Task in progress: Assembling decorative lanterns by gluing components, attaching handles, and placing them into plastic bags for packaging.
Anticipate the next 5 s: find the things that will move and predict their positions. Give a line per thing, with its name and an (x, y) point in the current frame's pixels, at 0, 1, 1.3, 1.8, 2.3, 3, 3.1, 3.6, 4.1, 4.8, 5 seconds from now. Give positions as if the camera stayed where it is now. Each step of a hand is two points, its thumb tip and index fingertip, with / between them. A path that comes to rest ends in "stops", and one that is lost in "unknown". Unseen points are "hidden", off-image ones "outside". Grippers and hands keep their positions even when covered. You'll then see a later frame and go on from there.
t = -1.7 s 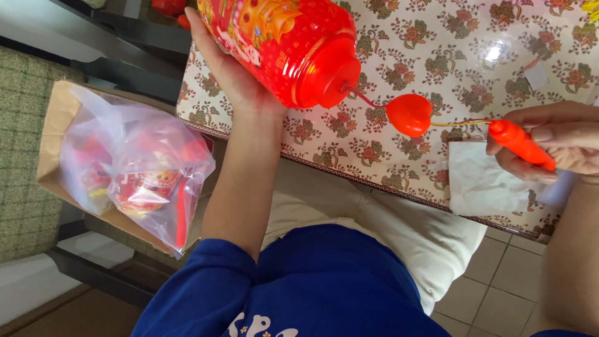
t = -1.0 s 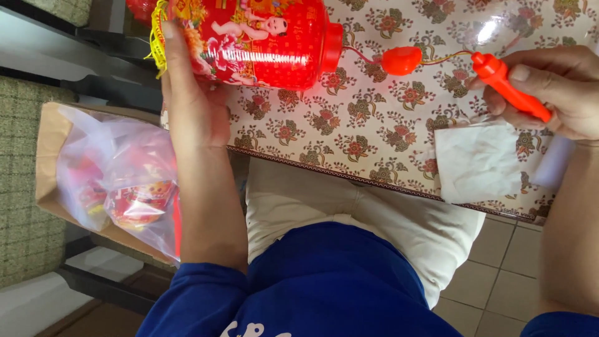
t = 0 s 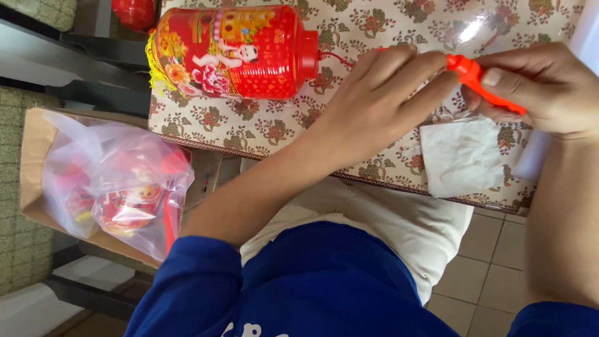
red tubular lantern handle: (494, 93) (484, 58) (485, 54) (487, 52) (486, 50) (490, 50) (490, 55) (486, 59) (484, 52) (484, 59) (488, 56)
small red handle cap: (458, 64) (428, 50) (429, 47) (430, 44) (432, 43) (433, 48) stops
left hand: (427, 74)/(451, 71) (436, 66)/(437, 36) (432, 56)/(432, 40) (436, 53)/(432, 41) (435, 50)/(425, 46) (436, 57)/(423, 54) (436, 57)/(424, 53) (435, 56)/(423, 55) (433, 55)/(420, 51) (437, 56)/(423, 56) (429, 57)/(425, 50)
right hand: (481, 78)/(453, 68) (481, 54)/(465, 57) (474, 54)/(466, 45) (485, 44)/(475, 62) (480, 46)/(472, 34) (458, 68)/(481, 44) (458, 67)/(478, 50) (467, 54)/(457, 66) (452, 69)/(469, 43) (456, 60)/(461, 52) (446, 72)/(472, 42)

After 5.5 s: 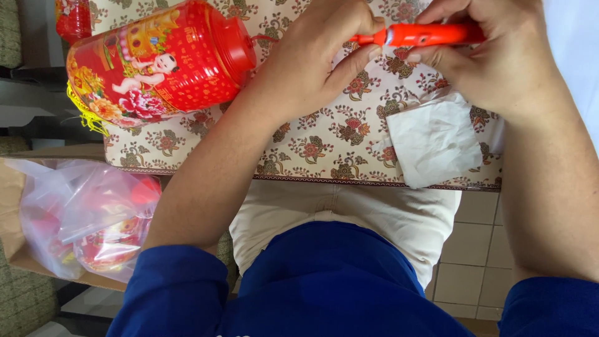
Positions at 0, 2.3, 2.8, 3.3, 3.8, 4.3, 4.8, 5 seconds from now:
red tubular lantern handle: (437, 35) hidden hidden outside outside outside (466, 17) (462, 20)
blue and white battery: hidden (381, 11) (394, 0) outside outside outside stops
left hand: (374, 46)/(362, 45) (374, 17)/(375, 24) unknown

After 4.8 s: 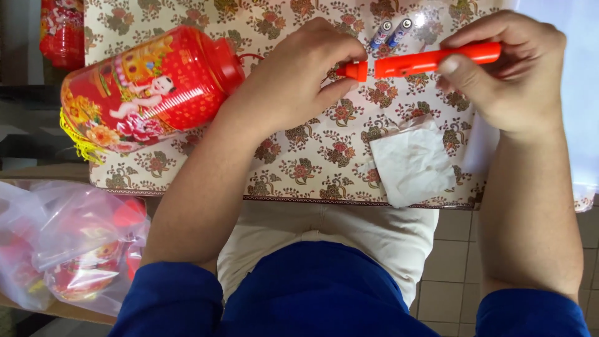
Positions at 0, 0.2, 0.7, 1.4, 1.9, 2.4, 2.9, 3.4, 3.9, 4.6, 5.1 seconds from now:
red tubular lantern handle: (437, 60) (433, 61) (428, 62) (424, 73) (420, 79) (417, 78) (417, 81) (419, 80) (409, 91) stops
left hand: (355, 87)/(358, 72) (359, 87)/(362, 69) (363, 85)/(369, 67) (359, 78)/(367, 72) (363, 88)/(367, 75) (366, 90)/(361, 84) (365, 95)/(361, 78) (367, 94)/(361, 84) (360, 99)/(362, 84) stops
right hand: (437, 59)/(449, 46) (434, 57)/(446, 46) (428, 60)/(441, 48) (411, 89)/(423, 65) (415, 77)/(407, 71) (411, 86)/(411, 68) (409, 87)/(415, 74) (402, 96)/(415, 73) (404, 85)/(414, 93) (400, 103)/(405, 85) (402, 85)/(405, 101)

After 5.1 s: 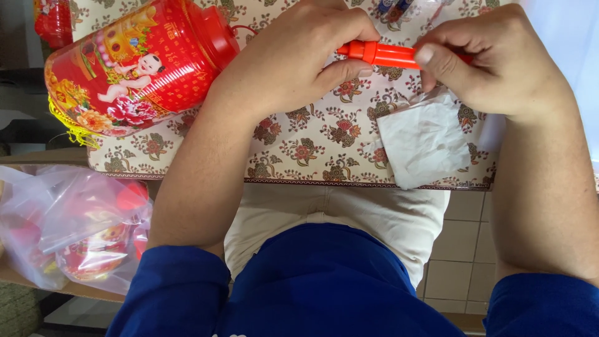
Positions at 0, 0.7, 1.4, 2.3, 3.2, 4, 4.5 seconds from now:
red tubular lantern handle: (421, 59) (424, 56) (416, 61) (419, 67) (428, 50) (418, 47) (412, 51)
small red handle cap: (362, 51) (363, 50) (364, 54) (371, 62) (373, 53) (362, 61) (360, 61)
left hand: (365, 70)/(367, 52) (372, 66)/(368, 53) (374, 71)/(373, 57) (374, 73)/(391, 42) (382, 21)/(367, 30) (383, 69)/(387, 59) (377, 67)/(380, 53)
right hand: (414, 53)/(417, 71) (412, 61)/(411, 49) (415, 58)/(418, 88) (419, 59)/(444, 95) (425, 42)/(434, 62) (501, 29)/(492, 14) (433, 129)/(434, 102)

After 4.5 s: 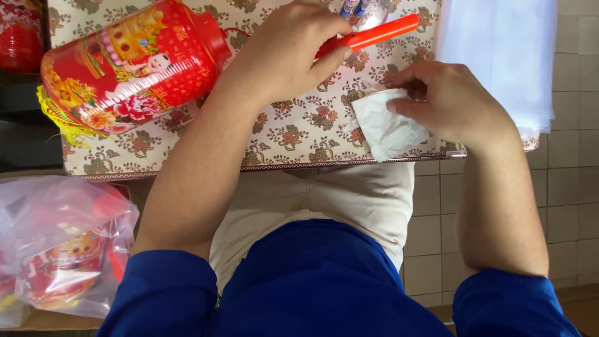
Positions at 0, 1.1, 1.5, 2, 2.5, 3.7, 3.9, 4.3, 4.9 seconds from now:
red tubular lantern handle: (374, 35) (399, 43) (383, 43) (396, 43) (405, 26) (408, 36) (414, 26) (411, 33) (424, 29)
small red handle cap: (334, 46) (347, 58) (341, 54) (354, 55) (351, 46) (348, 40) (347, 32) (350, 39) (362, 57)
white tissue: (389, 124) (394, 32) (421, 25) (431, 25) (451, 21) (390, 37) (388, 59) (393, 61) (399, 51)
left hand: (349, 49)/(349, 39) (365, 68)/(356, 63) (357, 67)/(349, 58) (365, 66)/(361, 63) (366, 56)/(369, 51) (362, 60)/(357, 37) (365, 55)/(356, 33) (363, 59)/(359, 38) (365, 70)/(363, 61)
right hand: (396, 105)/(393, 85) (386, 59)/(391, 42) (416, 50)/(426, 41) (432, 51)/(436, 33) (450, 47)/(442, 39) (411, 58)/(405, 32) (399, 61)/(400, 36) (409, 67)/(396, 41) (390, 65)/(395, 46)

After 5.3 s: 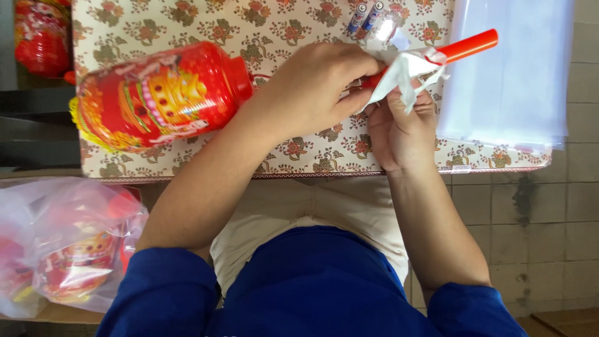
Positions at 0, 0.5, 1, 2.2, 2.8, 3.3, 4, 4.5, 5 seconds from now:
red printed plastic lantern: (159, 97) (159, 97) (159, 97) (168, 120) (156, 136) (156, 136) (156, 136) (156, 136) (160, 134)
red tubular lantern handle: (440, 56) (446, 17) (405, 29) (439, 67) (419, 96) stops
small red handle cap: (371, 82) hidden hidden (383, 91) (361, 110) (361, 110) hidden hidden hidden
white tissue: (404, 75) (384, 82) (366, 85) (421, 82) (489, 100) (383, 51) (315, 92) (305, 88) (309, 76)
left hand: (377, 85)/(379, 79) (433, 31)/(441, 21) outside (254, 156)/(255, 70) (286, 109)/(306, 74) (284, 94)/(306, 75) (281, 85)/(296, 84) (285, 137)/(285, 129) (271, 124)/(255, 80)
right hand: (391, 87)/(396, 72) (377, 91)/(371, 84) (371, 91)/(349, 79) (424, 84)/(412, 73) (494, 112)/(483, 98) (400, 56)/(386, 47) (306, 97)/(293, 88) (317, 77)/(298, 80) (310, 63)/(313, 85)

